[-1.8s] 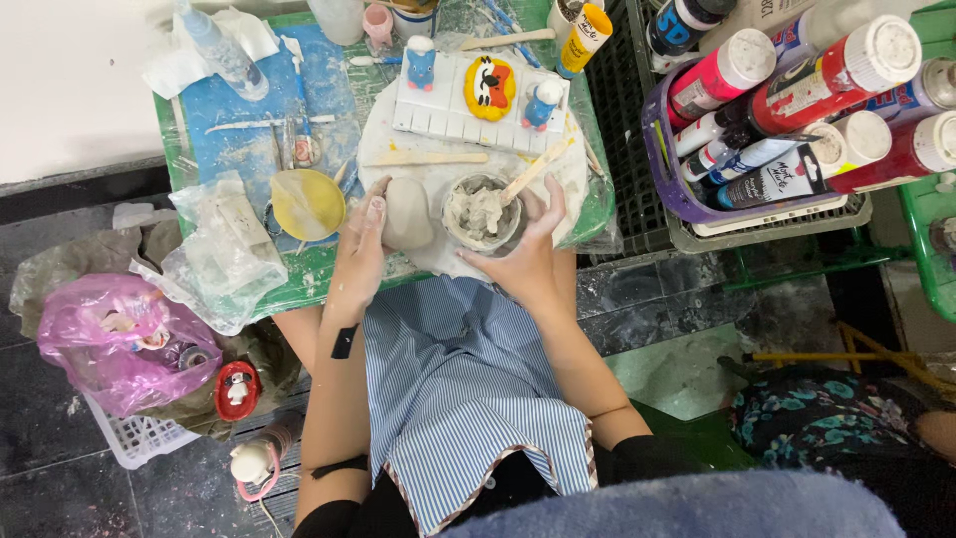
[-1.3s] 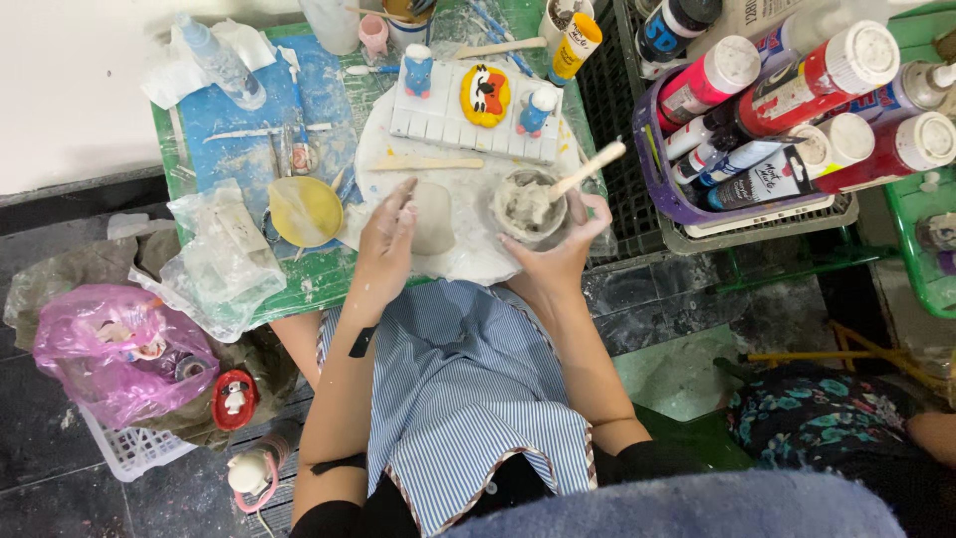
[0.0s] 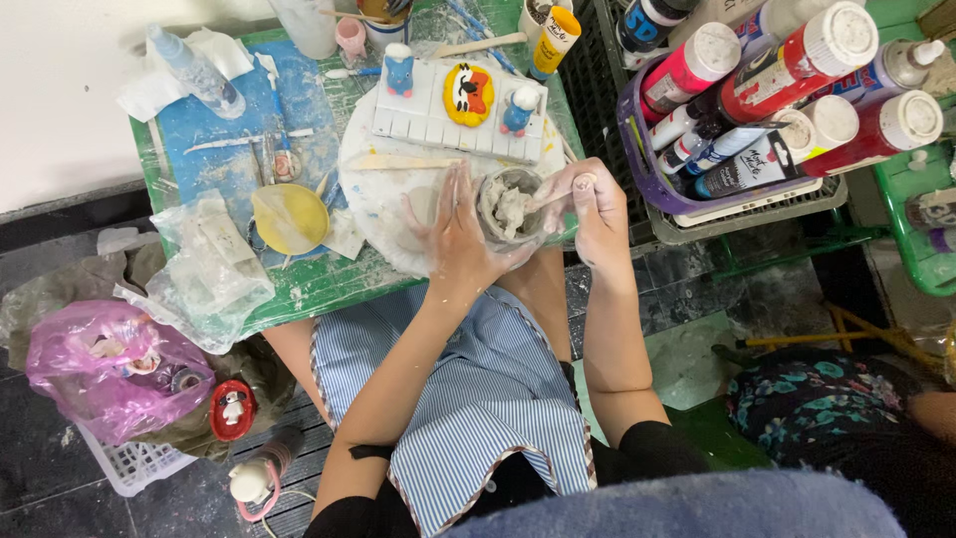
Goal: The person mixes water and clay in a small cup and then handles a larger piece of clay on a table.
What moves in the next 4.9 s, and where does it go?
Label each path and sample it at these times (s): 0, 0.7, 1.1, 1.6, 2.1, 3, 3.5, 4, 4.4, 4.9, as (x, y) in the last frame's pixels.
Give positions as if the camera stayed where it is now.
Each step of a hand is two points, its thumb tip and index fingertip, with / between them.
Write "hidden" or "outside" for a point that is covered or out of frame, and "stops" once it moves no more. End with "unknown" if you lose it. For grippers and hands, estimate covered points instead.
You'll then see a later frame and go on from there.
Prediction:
small cup of wet clay: (511, 208) (515, 206) (508, 207) (499, 215) (483, 219) stops
wooden stirring stick: (550, 199) (572, 183) (539, 226) (543, 222) (549, 232) stops
clear plastic bag with white label: (203, 272) (203, 272) (203, 272) (203, 272) (189, 268) (209, 265) (239, 258) (254, 256) (259, 261) (252, 277)
large oblong block of gray clay: hidden hidden hidden hidden hidden (243, 299) (266, 292) (250, 300) (253, 296) (253, 288)
left hand: (537, 240)/(466, 167) (539, 252)/(463, 181) (525, 247)/(461, 178) (521, 249)/(464, 185) (237, 262)/(158, 272) (201, 306)/(202, 277) (212, 309)/(162, 278) (270, 314)/(156, 272) (216, 297)/(218, 277) (205, 302)/(251, 308)
right hand: (585, 180)/(562, 190) (647, 178)/(602, 185) (587, 258)/(561, 262) (612, 205)/(582, 239) (461, 327)/(482, 314) (287, 256)/(274, 244) (319, 249)/(310, 202) (330, 255)/(328, 207) (346, 252)/(349, 207) (263, 324)/(245, 292)

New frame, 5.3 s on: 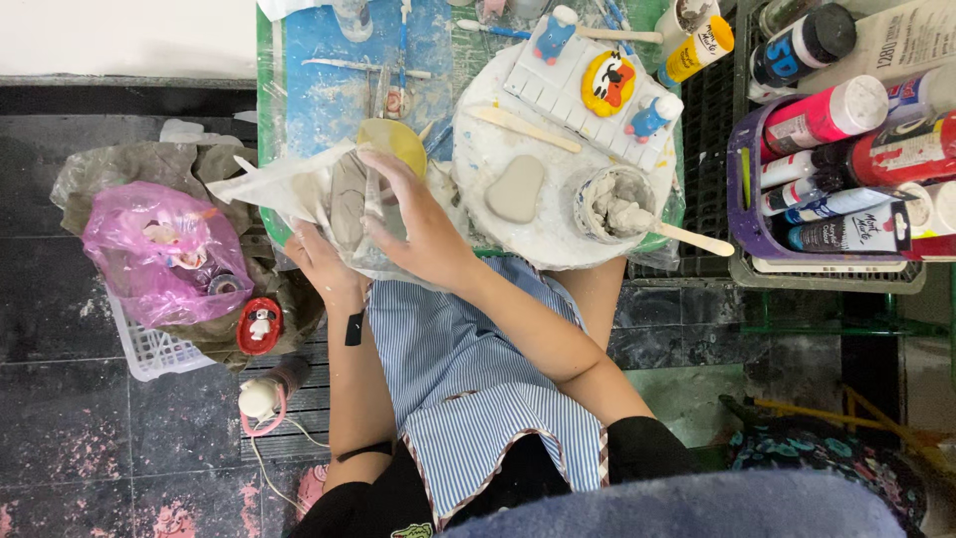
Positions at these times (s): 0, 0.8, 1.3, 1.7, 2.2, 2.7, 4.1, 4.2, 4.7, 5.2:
clear plastic bag with white label: (336, 202) (342, 207) (340, 222) (347, 206) (382, 218) (377, 221) (359, 222) (356, 219) (341, 216) (330, 201)
large oblong block of gray clay: (348, 200) (367, 217) (343, 207) (369, 197) (388, 202) (387, 215) (395, 208) (398, 212) (436, 213) (514, 197)
left hand: (303, 222)/(328, 222) (324, 210)/(337, 197) (311, 209)/(319, 189) (310, 206)/(313, 193) (427, 227)/(371, 175) (351, 210)/(350, 191) (334, 194)/(348, 191) (330, 192)/(340, 191) (296, 187)/(311, 191) (258, 93)/(239, 129)
right hand: (368, 222)/(370, 154) (391, 185)/(392, 152) (397, 194)/(386, 185) (407, 177)/(403, 182) (408, 185)/(402, 184) (413, 186)/(417, 195) (387, 227)/(395, 181) (392, 230)/(402, 187) (451, 225)/(471, 187) (562, 189)/(540, 166)

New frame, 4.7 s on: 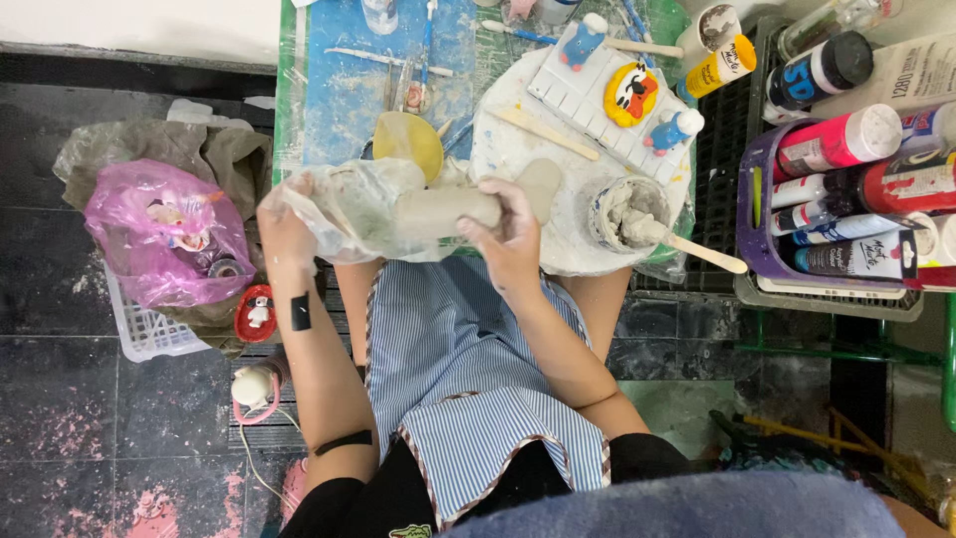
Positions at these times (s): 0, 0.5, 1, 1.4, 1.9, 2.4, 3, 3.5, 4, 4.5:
clear plastic bag with white label: (347, 209) (337, 194) (335, 185) (319, 178) (296, 168) (298, 162) (278, 153) (330, 192) (292, 123) (296, 138)
large oblong block of gray clay: (445, 211) (522, 199) (531, 188) (535, 198) (583, 209) (667, 206) (650, 202) (572, 218) (581, 219) (570, 223)
left hand: (303, 179)/(318, 183) (271, 82)/(248, 117) (178, 108)/(192, 81) (216, 159)/(184, 124) (233, 161)/(135, 123) (257, 162)/(133, 128) (354, 192)/(315, 151) (363, 209)/(333, 184) (340, 173)/(316, 104) (319, 184)/(308, 174)
right hand: (459, 223)/(481, 187) (572, 193)/(550, 169) (584, 182)/(555, 158) (592, 184)/(577, 160) (620, 210)/(644, 177) (698, 222)/(754, 193) (669, 219)/(725, 195) (580, 232)/(627, 209) (592, 233)/(640, 211) (579, 236)/(626, 214)

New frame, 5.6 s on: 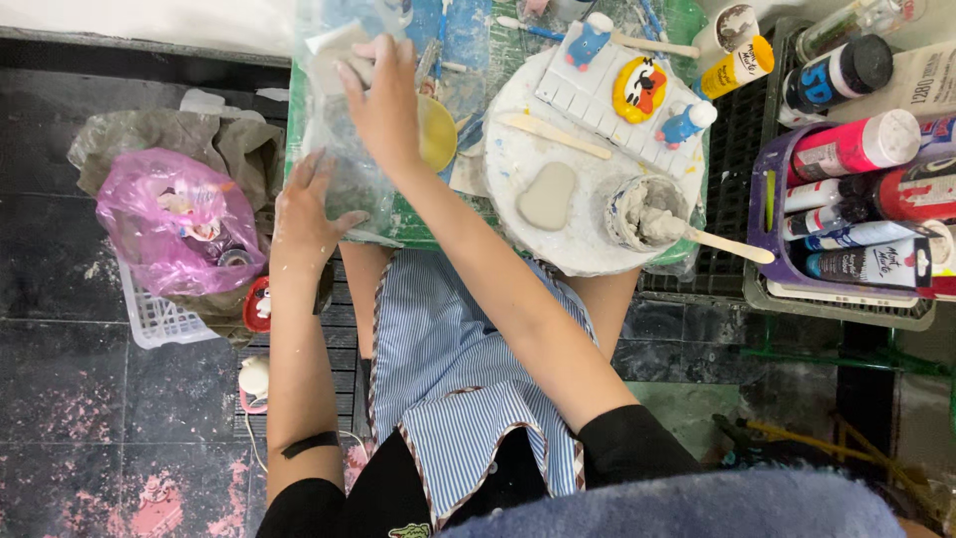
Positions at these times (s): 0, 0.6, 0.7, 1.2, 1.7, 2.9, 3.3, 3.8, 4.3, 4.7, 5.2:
small cup of wet clay: (644, 212) (644, 212) (644, 212) (644, 212) (669, 217) (657, 216) stops
wooden stirring stick: (723, 242) (723, 242) (723, 242) (723, 242) (723, 251) (732, 232) (489, 197) (375, 183) (379, 179) (390, 180) (380, 177)
clear plastic bag with white label: (347, 127) (373, 113) (373, 113) (373, 113) (373, 113) (373, 113) (373, 113) (353, 136) stops
large oblong block of gray clay: (344, 75) (378, 88) stops
left hand: (361, 220)/(332, 160) (362, 207)/(347, 171) (364, 201)/(356, 175) (605, 276)/(606, 187) (655, 265)/(633, 158) (627, 277)/(629, 170) (367, 203)/(325, 166) (325, 215)/(266, 182) (325, 207)/(289, 181) (320, 203)/(289, 185) (324, 204)/(322, 195)
right hand: (340, 63)/(366, 47) (358, 119)/(382, 71) (401, 197)/(412, 157) (766, 273)/(754, 243) (739, 253)/(721, 242) (793, 267)/(767, 263) (519, 240)/(517, 226) (393, 198)/(397, 186) (395, 194)/(395, 181) (410, 202)/(413, 189) (395, 195)/(403, 184)

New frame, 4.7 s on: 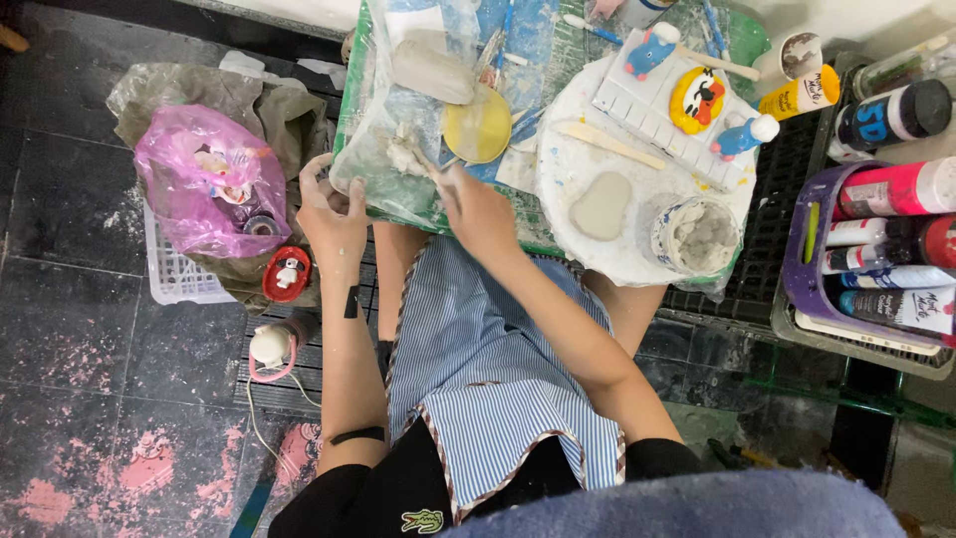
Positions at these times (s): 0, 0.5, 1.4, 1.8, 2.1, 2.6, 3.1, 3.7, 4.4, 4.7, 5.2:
wooden stirring stick: (429, 167) (420, 163) (424, 152) (423, 152) (444, 137) (720, 241) (760, 284) (757, 236) (730, 181) (723, 182) (752, 258)
clear plastic bag with white label: (400, 117) (398, 117) (397, 118) (400, 119) (400, 119) (419, 95) stops
left hand: (359, 181)/(331, 159) (363, 183)/(360, 174) (363, 185)/(362, 184) (370, 188)/(373, 188) (362, 186)/(364, 193) (488, 210)/(464, 192) (682, 302)/(687, 186) (673, 294)/(681, 189) (677, 284)/(673, 188) (677, 287)/(669, 182) (671, 283)/(667, 175)
right hand: (445, 192)/(450, 179) (433, 183)/(442, 174) (446, 167)/(449, 155) (451, 180)/(446, 161) (480, 171)/(478, 150) (725, 258)/(737, 248) (834, 299)/(806, 291) (817, 240)/(787, 235) (754, 162)/(734, 172) (744, 162)/(725, 171) (790, 273)/(787, 283)

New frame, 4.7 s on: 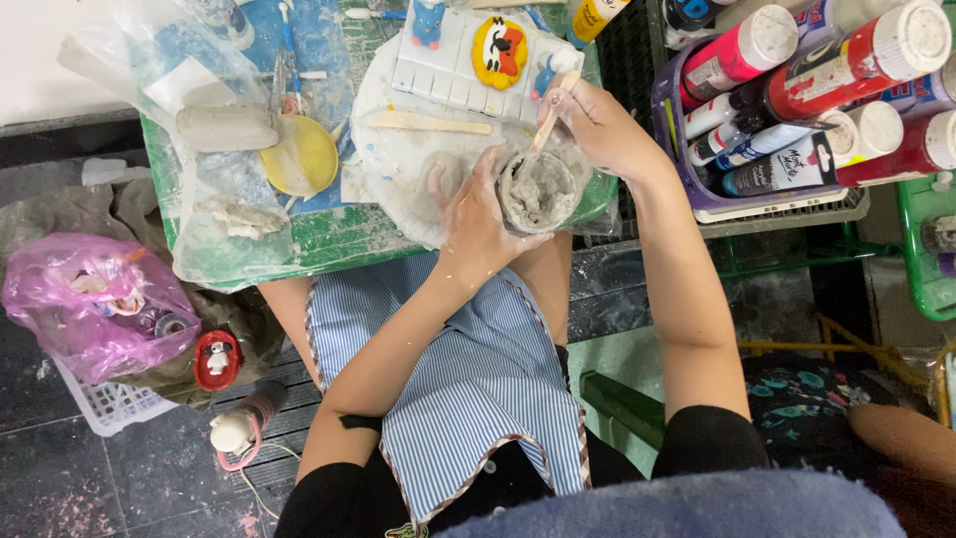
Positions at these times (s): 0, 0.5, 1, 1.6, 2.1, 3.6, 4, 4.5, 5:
wooden stirring stick: (548, 123) (582, 191) (567, 142) (543, 146) (551, 148) (580, 173) (603, 169) (322, 192) (262, 198)
clear plastic bag with white label: (214, 157) (214, 157) (214, 157) (214, 157) (214, 157) (214, 157) (214, 157) (214, 157) (215, 181)
left hand: (551, 237)/(492, 146) (544, 236)/(489, 140) (536, 240)/(495, 140) (530, 241)/(494, 159) (532, 241)/(497, 161) (535, 239)/(491, 156) (454, 259)/(390, 179) (224, 263)/(184, 250) (174, 244)/(178, 244)
right hand: (554, 98)/(543, 113) (615, 192)/(616, 203) (597, 107)/(576, 130) (560, 98)/(544, 121) (575, 102)/(557, 128) (614, 150)/(591, 163) (662, 169)/(635, 177) (360, 218)/(350, 196) (294, 208)/(297, 200)

